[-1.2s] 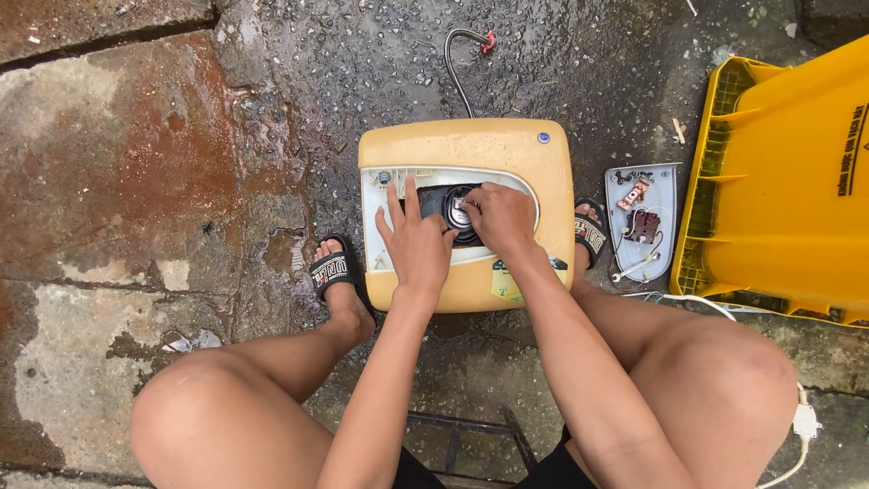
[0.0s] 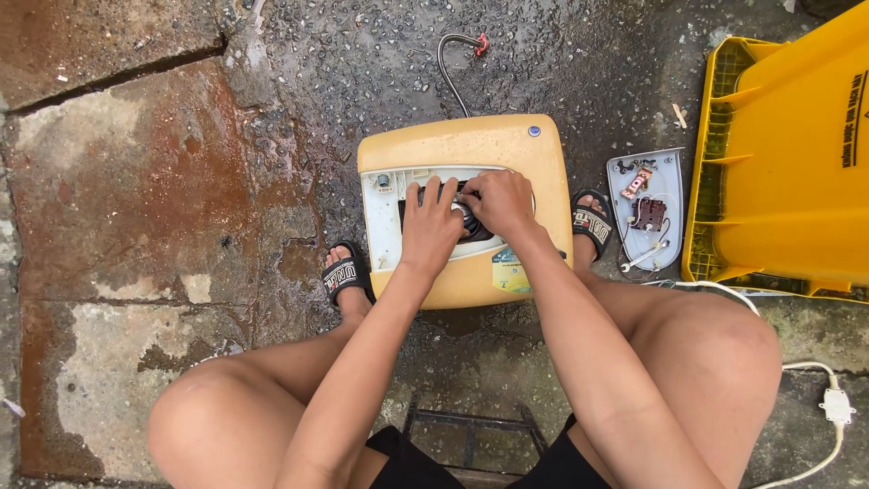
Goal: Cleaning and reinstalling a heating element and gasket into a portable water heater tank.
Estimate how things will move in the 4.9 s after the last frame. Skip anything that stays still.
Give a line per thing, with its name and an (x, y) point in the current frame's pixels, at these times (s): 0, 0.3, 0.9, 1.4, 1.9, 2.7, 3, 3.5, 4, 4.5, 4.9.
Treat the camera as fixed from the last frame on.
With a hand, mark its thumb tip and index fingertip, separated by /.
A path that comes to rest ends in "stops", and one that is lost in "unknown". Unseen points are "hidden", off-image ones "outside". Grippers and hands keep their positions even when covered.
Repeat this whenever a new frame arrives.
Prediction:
left hand: (463, 232)/(451, 219) (458, 218)/(455, 223) (455, 225)/(460, 223) (458, 229)/(463, 226) (461, 233)/(469, 233) (464, 226)/(463, 223) (453, 221)/(449, 213) (452, 215)/(455, 197) (453, 208)/(452, 202) stops
right hand: (468, 199)/(465, 197) (467, 198)/(465, 198) (466, 200)/(465, 198) (465, 209)/(465, 208) (466, 208)/(467, 207) (468, 209)/(467, 208) (468, 211)/(465, 213) (469, 213)/(465, 215) (469, 213)/(465, 213) (476, 196)/(475, 190) (475, 194)/(474, 190)

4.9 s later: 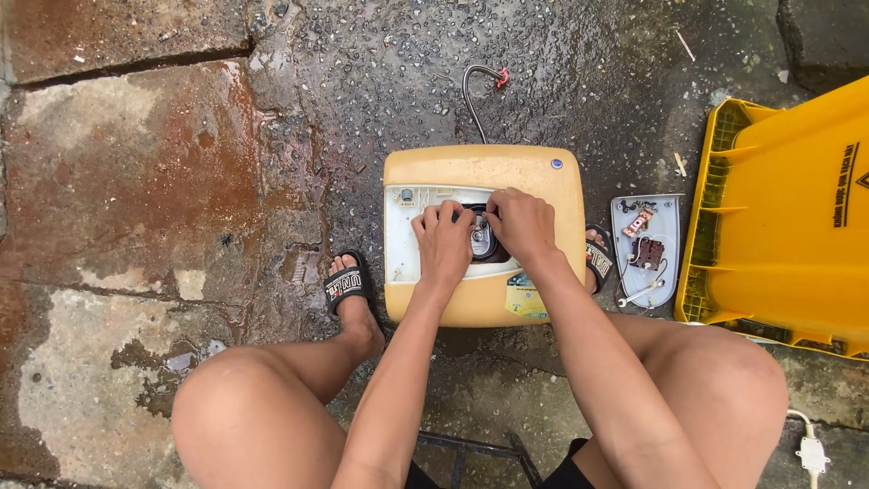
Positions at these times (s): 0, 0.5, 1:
right hand: (492, 216)/(492, 212) (492, 216)/(494, 210) (494, 241)/(497, 231)

